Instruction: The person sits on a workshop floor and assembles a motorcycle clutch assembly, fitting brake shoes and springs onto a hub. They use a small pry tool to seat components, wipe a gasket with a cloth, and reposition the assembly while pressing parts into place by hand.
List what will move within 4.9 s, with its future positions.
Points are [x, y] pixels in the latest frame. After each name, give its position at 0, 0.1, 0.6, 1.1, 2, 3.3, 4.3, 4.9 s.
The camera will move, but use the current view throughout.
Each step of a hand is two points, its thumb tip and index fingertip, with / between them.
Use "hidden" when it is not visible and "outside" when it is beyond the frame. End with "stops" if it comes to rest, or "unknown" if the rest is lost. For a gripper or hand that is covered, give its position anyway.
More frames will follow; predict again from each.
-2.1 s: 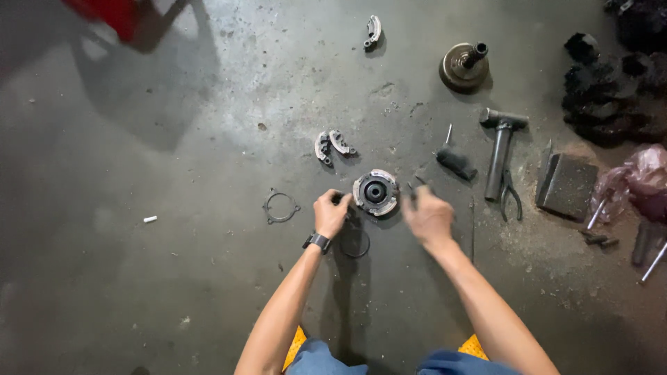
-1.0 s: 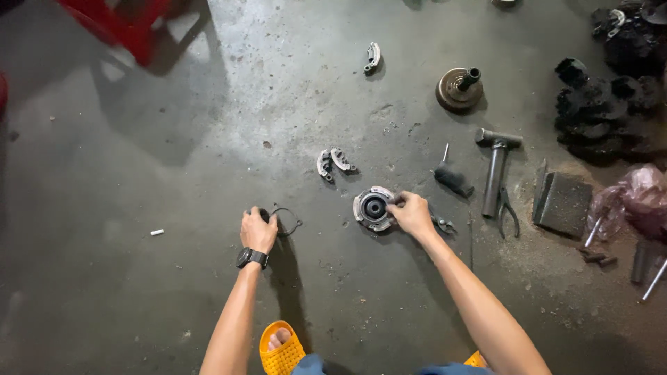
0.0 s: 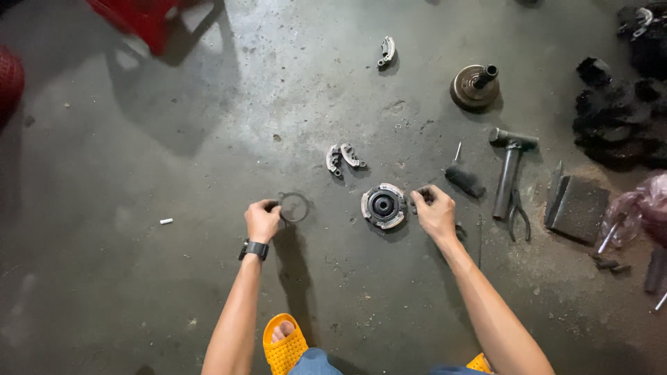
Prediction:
thin metal ring with three tabs: [294, 207] [310, 205] [379, 208] [381, 204] hidden hidden hidden hidden
small metal pliers: [457, 230] [457, 230] [457, 230] [457, 230] [459, 177] [542, 218] [475, 212] [382, 219]
left hand: [287, 207]/[285, 200] [293, 206]/[291, 202] [367, 205]/[362, 201] [366, 199]/[351, 198] [385, 122]/[385, 123] [342, 165]/[343, 158] [383, 219]/[387, 217] [364, 197]/[366, 196]
right hand: [414, 194]/[415, 196] [409, 196]/[412, 197] [397, 206]/[393, 213] [393, 210]/[403, 217] [441, 220]/[451, 213] [506, 215]/[511, 205] [466, 193]/[453, 182] [381, 217]/[383, 226]

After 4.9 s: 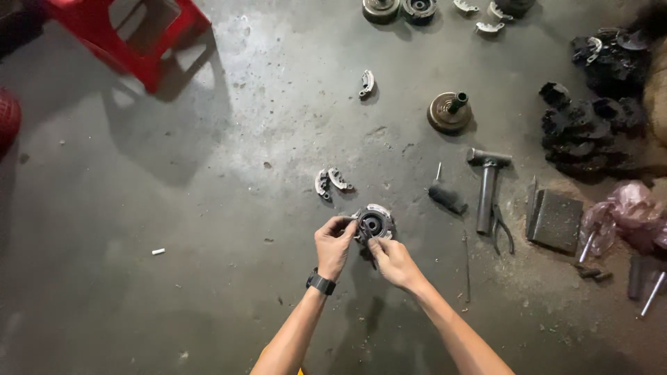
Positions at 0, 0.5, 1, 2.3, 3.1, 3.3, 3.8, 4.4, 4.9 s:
small metal pliers: [368, 237] [370, 236] [375, 241] [397, 258] [395, 249] [392, 250] stops
left hand: [353, 222]/[355, 220] [359, 228]/[357, 222] [351, 229]/[348, 224] [376, 247]/[376, 200] [372, 250]/[368, 204] [322, 228]/[317, 218] [334, 234]/[328, 229] [342, 230]/[346, 226] [372, 238]/[370, 234]
right hand: [370, 240]/[373, 250] [370, 238]/[375, 248] [376, 241]/[380, 249] [395, 264]/[405, 277] [389, 257]/[397, 262] [386, 257]/[394, 263] [385, 256]/[391, 260] [383, 258]/[392, 261] [382, 260]/[390, 261]

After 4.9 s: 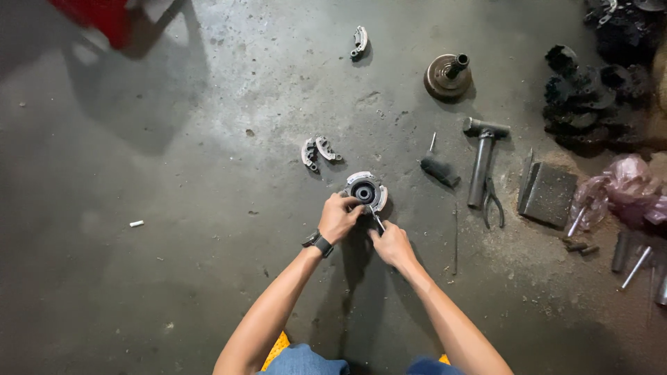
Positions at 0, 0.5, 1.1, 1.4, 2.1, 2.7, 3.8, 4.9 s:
small metal pliers: [378, 222] [378, 222] [377, 216] [393, 227] [405, 206] hidden [373, 196] [392, 207]
left hand: [362, 207]/[360, 203] [364, 213]/[363, 205] [362, 217]/[369, 204] [359, 219]/[368, 204] [362, 159]/[370, 138] [374, 118]/[374, 106] [352, 184]/[351, 180] [322, 201]/[322, 191]
right hand: [371, 230]/[379, 231] [372, 232]/[379, 231] [375, 223]/[383, 233] [392, 234]/[405, 246] [412, 211]/[414, 214] [407, 213]/[407, 216] [373, 200]/[375, 209] [386, 207]/[388, 215]

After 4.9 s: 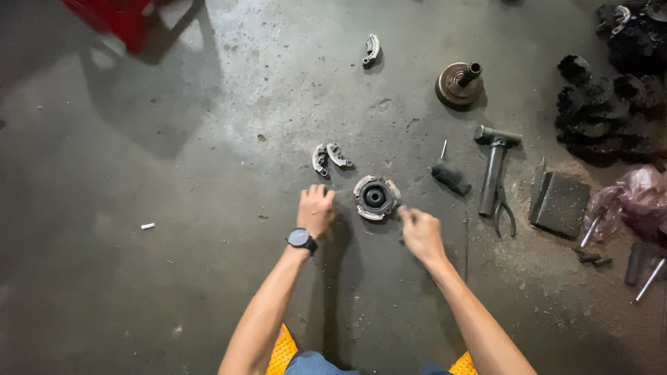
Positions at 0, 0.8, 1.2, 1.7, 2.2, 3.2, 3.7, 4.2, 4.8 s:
round clutch hub with shoes: [376, 197] [379, 193] [380, 192] [382, 190] [384, 190] [388, 190] stops
small metal pliers: [402, 214] [411, 228] [407, 229] [399, 230] [396, 228] [400, 224] stops
left hand: [332, 205]/[333, 196] [385, 219]/[367, 181] [374, 199]/[374, 209] [375, 200]/[372, 207] [378, 201]/[374, 207] [338, 205]/[334, 204] [333, 200]/[327, 196] [351, 199]/[348, 201] [390, 204]/[387, 197]
right hand: [397, 213]/[398, 221] [409, 232]/[412, 240] [405, 236]/[412, 248] [397, 237]/[402, 245] [393, 234]/[395, 238] [395, 230]/[401, 237] stops

